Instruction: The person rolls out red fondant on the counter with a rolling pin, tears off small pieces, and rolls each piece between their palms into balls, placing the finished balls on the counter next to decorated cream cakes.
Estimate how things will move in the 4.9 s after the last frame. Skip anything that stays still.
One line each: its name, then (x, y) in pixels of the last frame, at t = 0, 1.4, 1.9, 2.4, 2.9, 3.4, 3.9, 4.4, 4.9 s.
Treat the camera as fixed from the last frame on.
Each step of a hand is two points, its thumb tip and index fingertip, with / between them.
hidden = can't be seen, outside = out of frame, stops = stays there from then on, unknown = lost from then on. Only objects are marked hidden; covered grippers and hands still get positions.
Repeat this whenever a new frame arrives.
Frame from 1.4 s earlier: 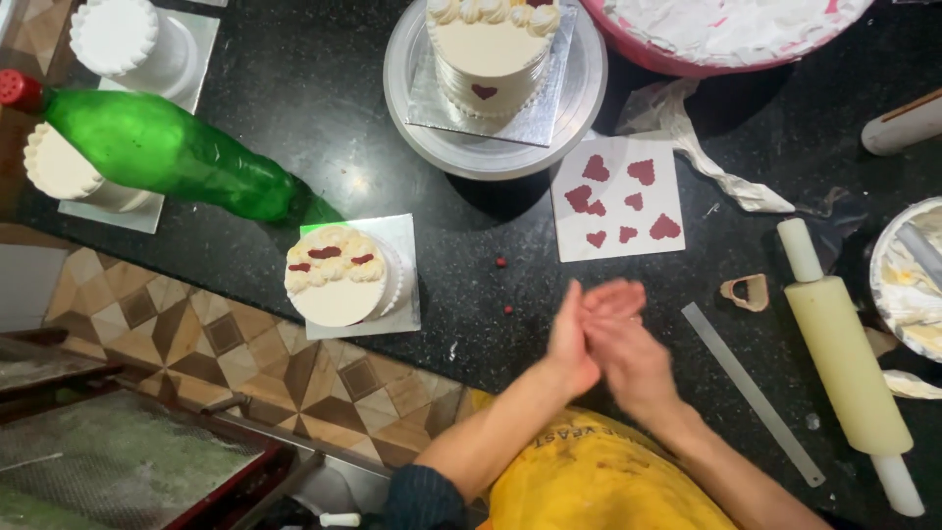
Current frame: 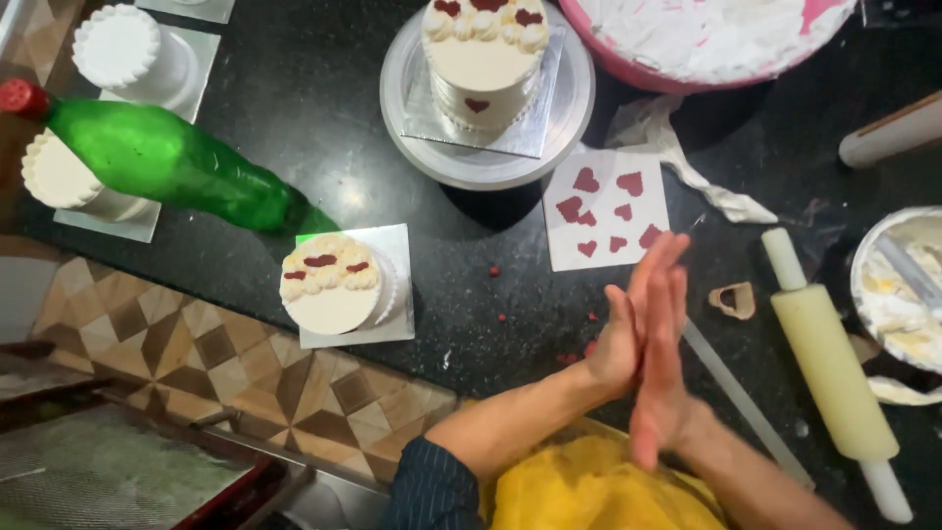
red fondant ball: hidden (650, 362) (527, 316) (470, 294) stops
left hand: (607, 291)/(675, 235) (617, 303)/(671, 249) (507, 305)/(506, 287) (543, 333)/(536, 311) (597, 367)/(598, 344) (575, 350)/(584, 340) (580, 275)/(629, 263) (558, 245)/(630, 185) (589, 281)/(661, 228)
right hand: (685, 429)/(724, 283) (683, 414)/(717, 290) (637, 327)/(652, 291) (606, 360)/(602, 348) (603, 359)/(596, 351) (605, 351)/(593, 338) (570, 319)/(585, 268) (594, 401)/(587, 260) (630, 397)/(656, 269)

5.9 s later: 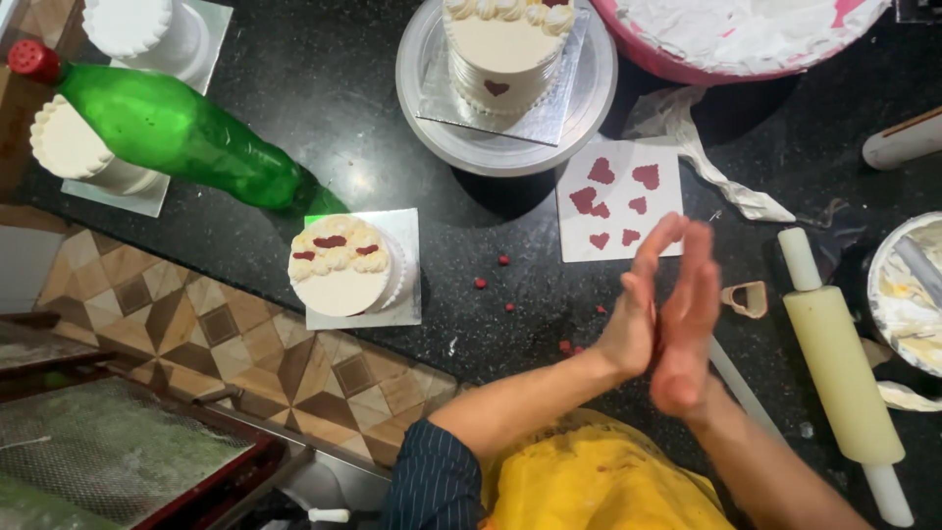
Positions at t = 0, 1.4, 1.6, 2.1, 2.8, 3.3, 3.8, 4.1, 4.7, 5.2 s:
red fondant ball: hidden hidden hidden (595, 340) (583, 317) hidden hidden hidden hidden hidden
left hand: (625, 280)/(671, 216) (502, 324)/(496, 309) (551, 340)/(553, 327) (593, 349)/(590, 333) (570, 267)/(612, 268) (613, 282)/(687, 235) (606, 276)/(672, 235) (597, 280)/(663, 223) (624, 301)/(686, 233) (642, 309)/(688, 236)
right hand: (697, 400)/(724, 261) (580, 364)/(565, 346) (593, 345)/(586, 334) (607, 344)/(603, 337) (609, 348)/(602, 328) (624, 364)/(653, 245) (629, 444)/(637, 317) (648, 445)/(667, 304) (744, 423)/(762, 267) (745, 434)/(773, 278)

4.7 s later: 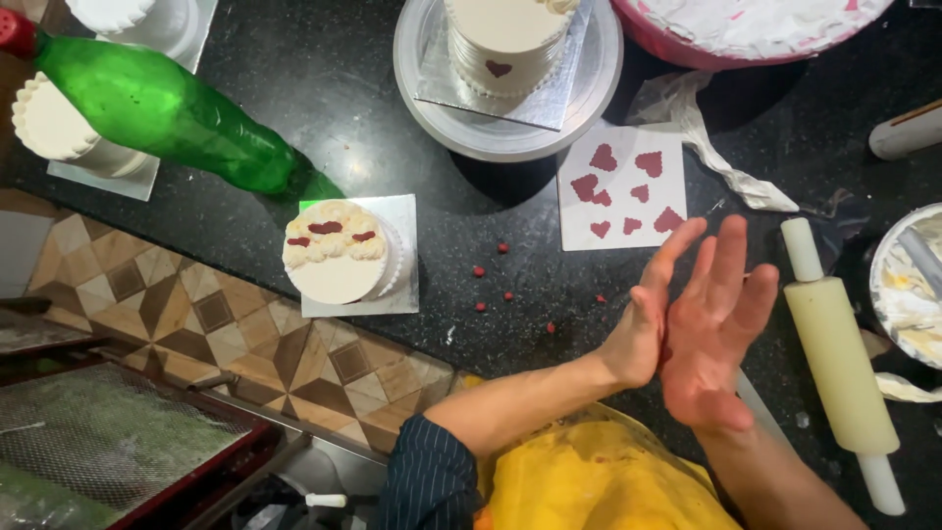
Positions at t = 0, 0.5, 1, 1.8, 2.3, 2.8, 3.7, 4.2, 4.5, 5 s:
red fondant ball: hidden hidden (665, 355) hidden hidden hidden (468, 292) stops
left hand: (630, 294)/(693, 224) (648, 302)/(695, 228) (636, 290)/(698, 218) (560, 266)/(620, 239) (529, 268)/(527, 254) (473, 297)/(468, 278) (613, 256)/(686, 251) (628, 269)/(700, 236) (623, 263)/(700, 231) (651, 263)/(703, 224)
right hand: (753, 419)/(774, 260) (753, 430)/(786, 271) (727, 446)/(750, 297) (649, 321)/(650, 294) (620, 293)/(622, 277) (564, 345)/(548, 326) (604, 310)/(607, 269) (631, 417)/(646, 295) (631, 424)/(660, 300) (704, 394)/(764, 252)

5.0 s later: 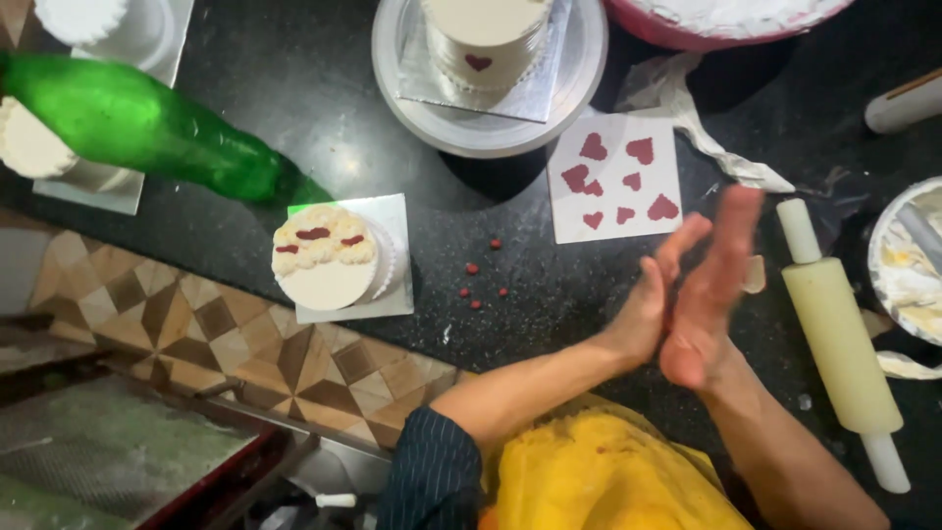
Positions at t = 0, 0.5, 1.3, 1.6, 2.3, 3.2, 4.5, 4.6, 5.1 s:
red fondant ball: hidden hidden hidden (629, 303) hidden hidden hidden hidden (532, 272)
left hand: (641, 260)/(694, 215) (621, 248)/(685, 190) (608, 249)/(689, 208) (561, 240)/(644, 239) (446, 323)/(442, 307) (453, 314)/(444, 303) stops
right hand: (698, 393)/(753, 247) (654, 406)/(689, 240) (703, 373)/(737, 227) (669, 268)/(686, 224) (538, 313)/(538, 298) (516, 289)/(512, 273) (475, 291)/(470, 279) (500, 275)/(495, 260) (523, 264)/(520, 246)

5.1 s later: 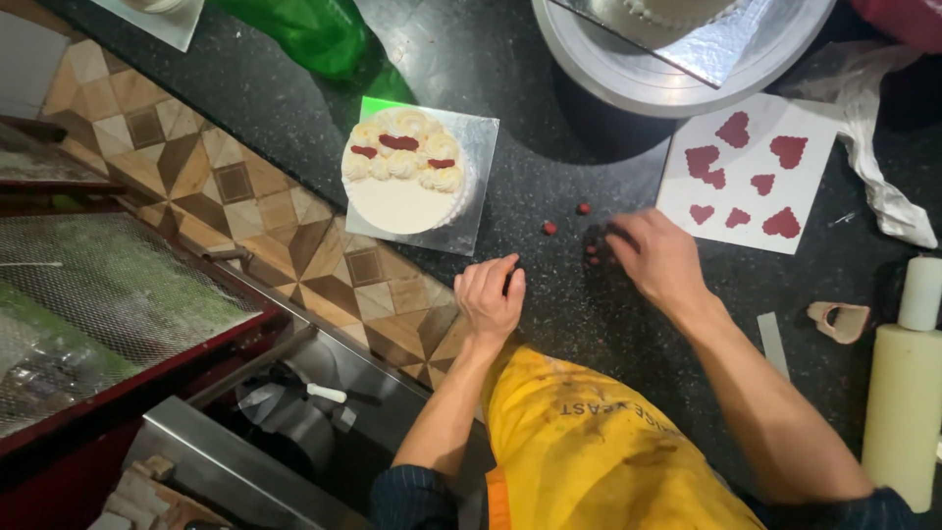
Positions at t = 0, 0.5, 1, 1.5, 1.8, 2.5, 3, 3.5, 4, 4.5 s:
red fondant ball: (583, 209) (583, 209) (583, 209) (583, 209) (583, 209) (583, 209) (587, 208) (637, 348) hidden hidden
red fondant ball: (549, 228) (557, 233) (602, 294) (589, 283) (582, 276) (564, 260) (560, 249) (555, 238) stops
red fondant scrap: hidden hidden hidden hidden hidden hidden hidden (690, 335) (690, 335) (642, 319)
left hand: (520, 270)/(514, 257) (526, 267)/(520, 253) (593, 295)/(599, 281) (564, 273)/(571, 270) (591, 289)/(604, 267) (571, 265)/(568, 250) (593, 218)/(596, 201) (632, 351)/(636, 341) (601, 259)/(612, 250) (588, 220)/(590, 196)
right hand: (613, 242)/(618, 221) (565, 245)/(561, 229) (618, 301)/(618, 289) (657, 304)/(648, 304) (649, 315)/(643, 306) (652, 327)/(651, 321) (685, 338)/(687, 330) (651, 364)/(658, 348) (716, 350)/(713, 337) (675, 339)/(679, 325)

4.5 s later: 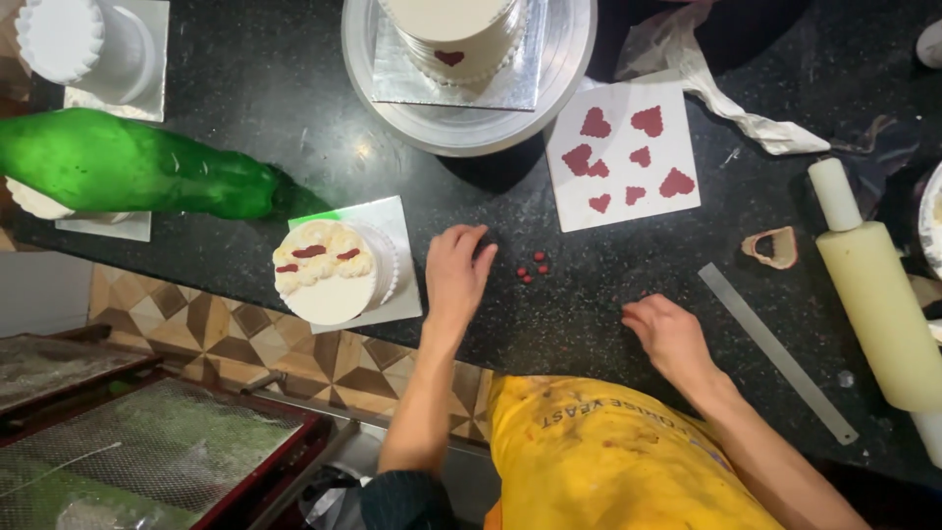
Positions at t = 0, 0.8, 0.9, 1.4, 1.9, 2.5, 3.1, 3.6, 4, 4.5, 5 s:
red fondant scrap: (577, 315) (503, 318) (504, 318) (540, 314) (583, 292) (521, 326) (547, 307) (567, 311) (631, 299) hidden hidden
left hand: (492, 248)/(483, 228) (478, 275)/(512, 273) (476, 276)/(514, 271) (516, 270)/(550, 264) (558, 242)/(601, 242) (489, 282)/(519, 275) (518, 261)/(552, 259) (546, 262)/(580, 262) (622, 248)/(663, 249) (607, 243)/(693, 199) (656, 274)/(732, 234)
right hand: (628, 320)/(627, 305) (609, 349)/(644, 283) (578, 342)/(607, 275) (640, 349)/(627, 334) (618, 331)/(611, 323) (601, 358)/(603, 354) (670, 346)/(665, 331) (678, 323)/(676, 309) (687, 297)/(685, 277) (631, 372)/(658, 240) (664, 370)/(710, 232)

